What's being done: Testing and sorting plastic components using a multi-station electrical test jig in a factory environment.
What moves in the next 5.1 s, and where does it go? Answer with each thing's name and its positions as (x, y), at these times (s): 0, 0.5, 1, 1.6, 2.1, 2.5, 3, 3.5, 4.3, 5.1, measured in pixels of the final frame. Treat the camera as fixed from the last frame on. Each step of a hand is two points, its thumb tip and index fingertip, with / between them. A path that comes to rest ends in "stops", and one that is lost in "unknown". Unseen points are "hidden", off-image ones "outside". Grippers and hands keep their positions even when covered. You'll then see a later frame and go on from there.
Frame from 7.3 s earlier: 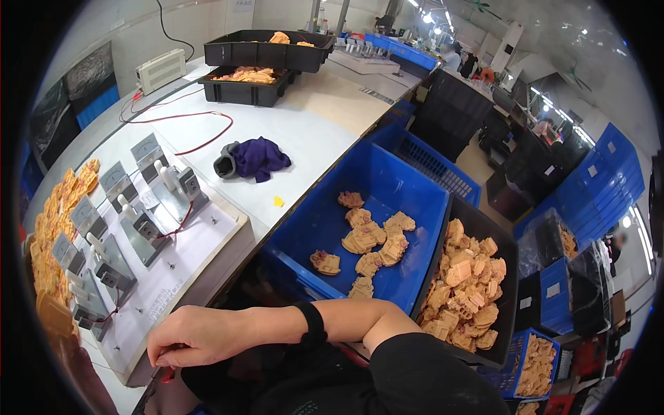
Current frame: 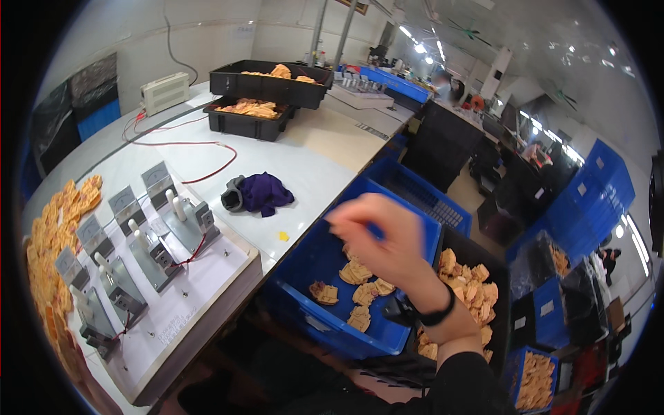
yellow-orange plastic gearbox component: hidden hidden hidden hidden hidden (52, 315) hidden hidden hidden (70, 324)

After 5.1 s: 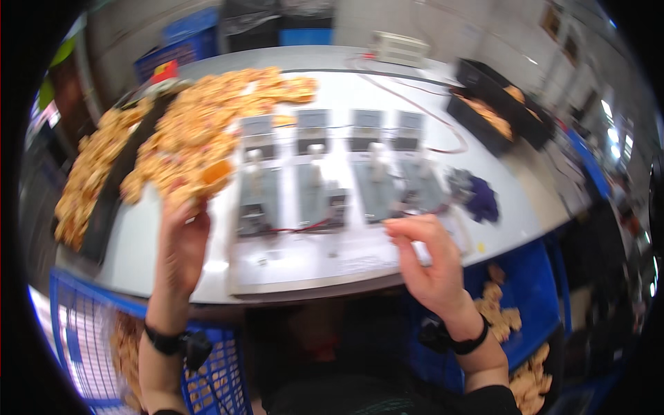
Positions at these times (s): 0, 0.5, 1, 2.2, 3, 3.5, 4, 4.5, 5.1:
yellow-orange plastic gearbox component: (201, 184) (164, 184) (186, 175) (246, 179) (235, 179) stops
left hand: (179, 202)/(184, 173) (131, 190)/(148, 170) (162, 169)/(178, 165) (244, 182)/(249, 155) (233, 275)/(227, 254) (225, 282)/(225, 262) (229, 259)/(231, 223) (88, 334)/(85, 327) (186, 344)/(169, 337)
right hand: (400, 240)/(389, 223) (267, 242)/(259, 206) (255, 255)/(250, 225) (250, 269)/(241, 234) (260, 267)/(259, 259) (250, 272)/(250, 265) (281, 255)/(281, 249) (300, 228)/(297, 219) (311, 248)/(304, 227)

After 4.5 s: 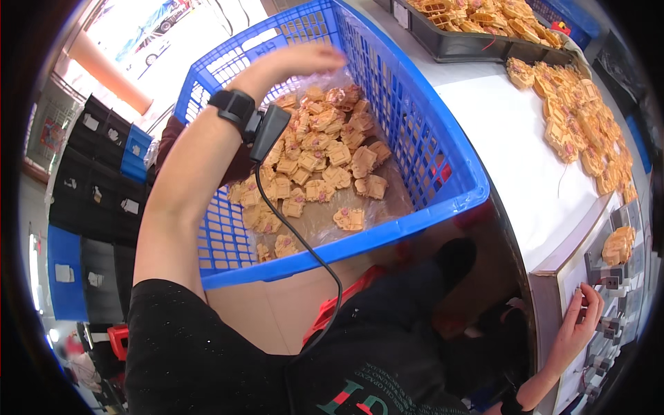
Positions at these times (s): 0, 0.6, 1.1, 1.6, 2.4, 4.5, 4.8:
yellow-orange plastic gearbox component: hidden hidden (327, 129) (554, 340) (637, 232) (621, 285) (622, 289)
left hand: (350, 66)/(342, 59) (368, 174)/(364, 153) (324, 115)/(327, 113) (577, 345)/(578, 315) (651, 216)/(643, 207) (618, 302)/(615, 286) (619, 267)/(640, 254)
right hand: (581, 296)/(583, 287) (570, 312)/(584, 300) (559, 297)/(581, 289) (536, 354)/(576, 320) (586, 328)/(606, 315) (580, 331)/(599, 322) (585, 332)/(593, 327)

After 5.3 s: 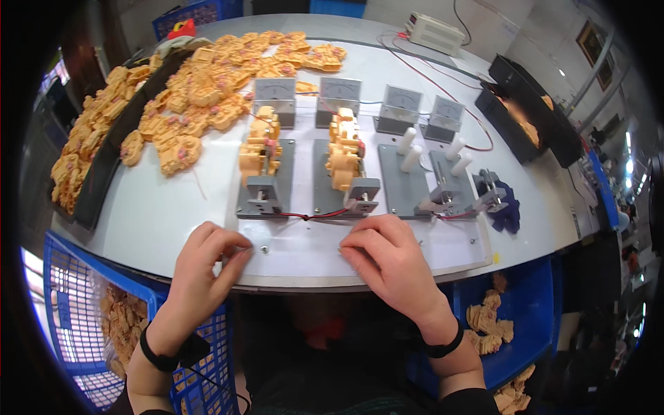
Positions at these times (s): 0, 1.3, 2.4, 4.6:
left hand: (241, 256)/(242, 248) (208, 238)/(210, 233) (245, 260)/(244, 249) (247, 256)/(248, 247)
right hand: (347, 252)/(350, 245) (323, 247)/(336, 241) (351, 253)/(352, 246) (356, 250)/(355, 242)

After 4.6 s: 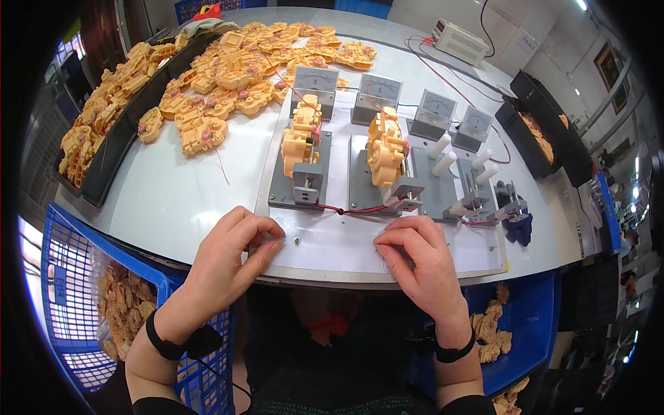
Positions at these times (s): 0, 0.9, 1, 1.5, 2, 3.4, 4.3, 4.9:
yellow-orange plastic gearbox component: hidden hidden hidden hidden hidden (97, 287) (432, 135) (421, 129)
left hand: (274, 247)/(275, 237) (270, 250)/(271, 240) (273, 243)/(275, 233) (272, 241)/(274, 230) (75, 290)/(71, 279) (102, 311)/(85, 282) (459, 113)/(411, 58) (450, 121)/(424, 103)
right hand: (383, 249)/(384, 241) (380, 252)/(384, 246) (384, 247)/(387, 241) (385, 239)/(385, 235) (432, 195)/(425, 183) (392, 268)/(402, 239) (460, 221)/(473, 198) (447, 227)/(462, 216)

